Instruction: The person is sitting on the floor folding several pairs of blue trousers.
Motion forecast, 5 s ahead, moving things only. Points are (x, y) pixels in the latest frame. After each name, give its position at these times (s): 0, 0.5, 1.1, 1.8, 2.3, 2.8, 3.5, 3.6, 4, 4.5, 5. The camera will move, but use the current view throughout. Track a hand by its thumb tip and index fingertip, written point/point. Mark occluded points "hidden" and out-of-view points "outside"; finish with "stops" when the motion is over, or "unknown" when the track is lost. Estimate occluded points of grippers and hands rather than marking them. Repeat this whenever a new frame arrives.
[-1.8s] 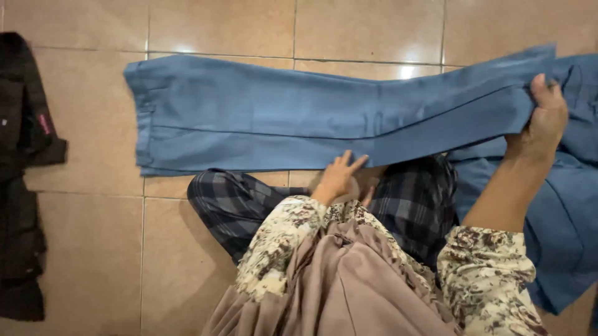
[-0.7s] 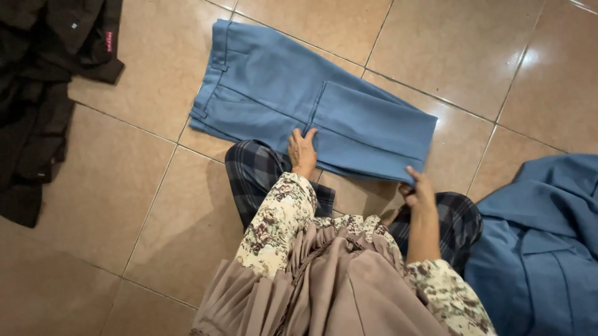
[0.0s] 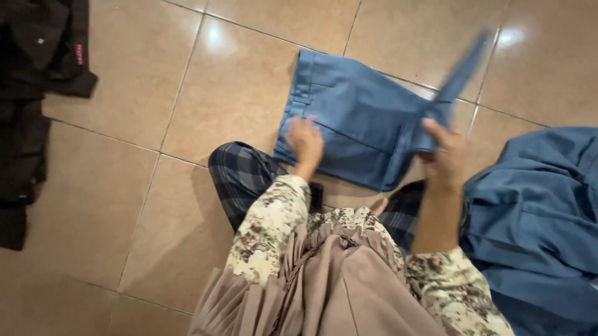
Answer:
blue trousers: (364, 121) (344, 118) (315, 128) (354, 115) (353, 117) (362, 114) (172, 156) (161, 181) (167, 205) (165, 196) (152, 213)
left hand: (316, 129)/(316, 120) (297, 137)/(278, 130) (290, 139)/(283, 137) (308, 125)/(295, 115) (295, 143)/(291, 134) (326, 124)/(314, 127) (139, 194)/(133, 204) (133, 225)/(130, 236) (170, 249)/(175, 260) (141, 195)/(118, 201) (230, 122)/(212, 112)
right hand: (428, 121)/(436, 116) (340, 159)/(356, 138) (350, 185)/(343, 154) (388, 162)/(399, 155) (391, 162)/(402, 157) (389, 156)/(394, 155) (206, 152)/(208, 138) (194, 171)/(194, 156) (200, 183)/(195, 168) (194, 154)/(187, 135) (278, 122)/(284, 103)

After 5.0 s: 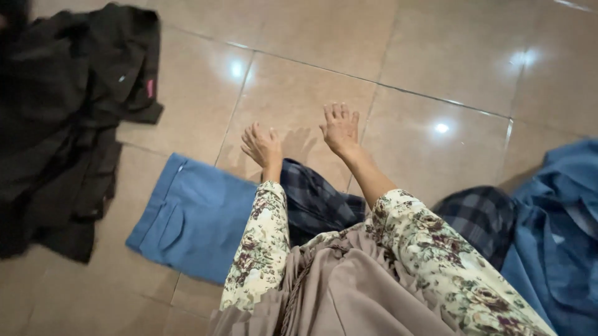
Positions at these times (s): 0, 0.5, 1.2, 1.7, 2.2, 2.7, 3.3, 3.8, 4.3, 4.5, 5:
blue trousers: hidden outside outside (594, 186) (465, 158) (384, 195) (385, 173) (411, 171) (477, 163) (491, 175) (492, 163)
left hand: (273, 130)/(255, 122) (406, 152)/(405, 137) (509, 208)/(512, 194) (510, 209)/(503, 186) (390, 176)/(392, 172) (410, 185)/(382, 203) (327, 112)/(329, 104) (320, 159)/(326, 152) (375, 161)/(356, 132) (397, 150)/(368, 124) (341, 128)/(336, 119)
right hand: (321, 127)/(326, 107) (452, 161)/(465, 150) (579, 210)/outside (585, 101)/(591, 88) (494, 45)/(492, 32) (332, 86)/(325, 74) (396, 139)/(395, 113) (394, 151)/(394, 148) (515, 44)/(514, 39) (527, 45)/(533, 43) outside

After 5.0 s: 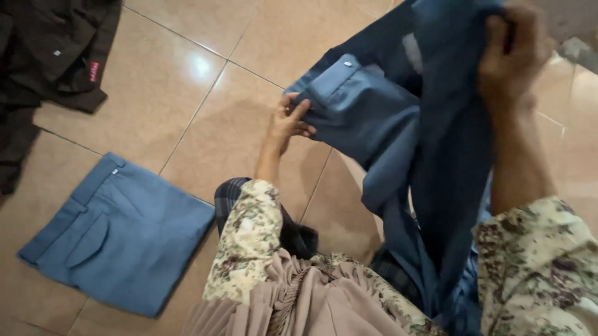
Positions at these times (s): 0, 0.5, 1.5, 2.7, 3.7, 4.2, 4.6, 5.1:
blue trousers: (425, 140) (332, 166) (348, 145) (415, 95) (322, 150) (315, 146) (286, 135) (285, 137)
left hand: (307, 106)/(304, 99) (261, 113)/(243, 107) (274, 46)/(268, 25) outside (295, 131)/(297, 148) (233, 79)/(236, 88) (187, 84)/(193, 92) (220, 113)/(214, 127)
right hand: (498, 20)/(502, 16) (291, 111)/(291, 106) (381, 200)/(382, 197) (460, 93)/(465, 94) (309, 160)/(316, 160) (343, 199)/(345, 197) (337, 210)/(334, 198) (371, 201)/(370, 178)

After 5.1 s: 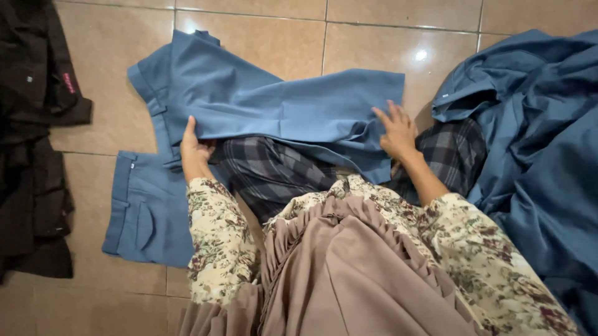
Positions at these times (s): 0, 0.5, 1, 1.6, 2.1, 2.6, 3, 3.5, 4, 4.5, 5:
blue trousers: (266, 107) (268, 103) (251, 109) (244, 111) (247, 115) (248, 121) (247, 108) (279, 85) (291, 101) (293, 90) (357, 98)
left hand: (192, 113)/(199, 127) (180, 103)/(170, 118) (156, 102)/(154, 114) (151, 107)/(147, 123) (141, 107)/(133, 127) (135, 109)/(129, 127) (139, 91)/(137, 102) (210, 114)/(202, 123) (228, 139)/(223, 150) (311, 127)/(297, 106) (390, 140)/(388, 116)
right hand: (385, 135)/(375, 111) (372, 164)/(369, 161) (386, 150)/(384, 146) (398, 165)/(397, 163) (354, 171)/(353, 168) (351, 155)/(350, 154) (411, 76)/(396, 57) (442, 88)/(433, 88) (438, 98)/(447, 90) (436, 91)/(451, 81) outside

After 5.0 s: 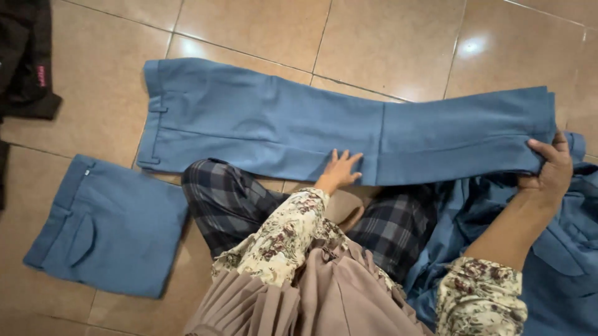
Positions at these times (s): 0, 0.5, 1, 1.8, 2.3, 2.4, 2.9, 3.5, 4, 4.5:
blue trousers: (336, 131) (268, 114) (257, 125) (319, 119) (310, 118) (309, 119) (267, 152) (340, 125) (337, 127) (283, 116)
left hand: (359, 174)/(360, 153) (266, 135)/(273, 139) (263, 162)/(263, 145) (273, 143)/(265, 128) (270, 146)/(255, 146) (271, 148)/(259, 147) (244, 163)/(239, 158) (313, 128)/(301, 111) (296, 138)/(278, 138) (241, 127)/(228, 127)
right hand: (532, 145)/(551, 124) (317, 149)/(322, 126) (359, 161)/(371, 153) (363, 108)/(372, 96) (306, 167)/(319, 141) (305, 180)/(318, 145) (311, 202)/(297, 176) (356, 169)/(362, 166) (354, 171)/(366, 167) (314, 135)/(321, 125)

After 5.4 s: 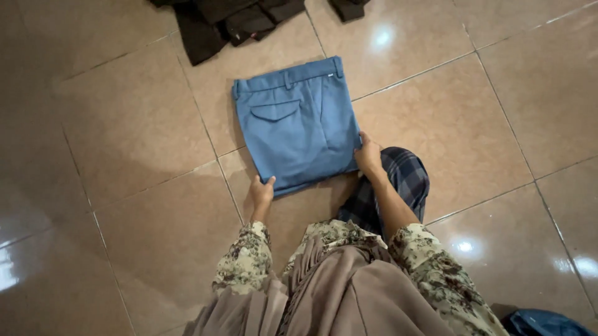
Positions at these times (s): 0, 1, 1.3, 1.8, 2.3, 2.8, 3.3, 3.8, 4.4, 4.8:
blue trousers: (297, 126) (312, 116) stops
left hand: (274, 177)/(258, 176) (433, 140)/(434, 121) (483, 200)/(488, 189) outside outside outside outside outside outside outside
right hand: (355, 150)/(360, 132) (462, 185)/(482, 174) (511, 247)/(537, 245) outside outside outside outside outside outside outside

